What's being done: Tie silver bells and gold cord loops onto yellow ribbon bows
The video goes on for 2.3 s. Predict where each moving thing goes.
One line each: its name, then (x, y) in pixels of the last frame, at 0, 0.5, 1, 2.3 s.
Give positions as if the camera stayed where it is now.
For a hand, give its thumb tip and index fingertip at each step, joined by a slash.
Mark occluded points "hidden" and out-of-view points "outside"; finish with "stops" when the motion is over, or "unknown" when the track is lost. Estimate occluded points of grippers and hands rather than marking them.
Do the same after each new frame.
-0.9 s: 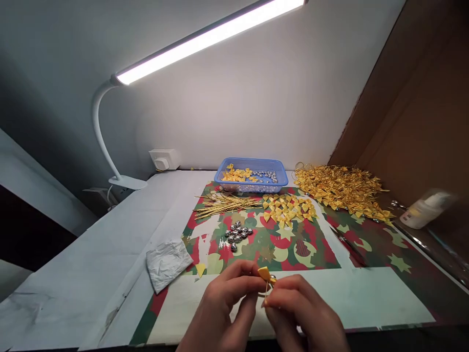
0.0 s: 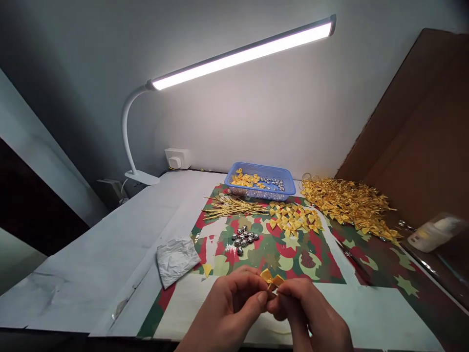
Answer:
yellow ribbon bow with silver bell and gold cord loop: (272, 281) (266, 278) (263, 276) (263, 290)
left hand: (279, 292)/(282, 309) (272, 291)/(271, 304) (269, 288)/(261, 295) (266, 276)/(260, 294)

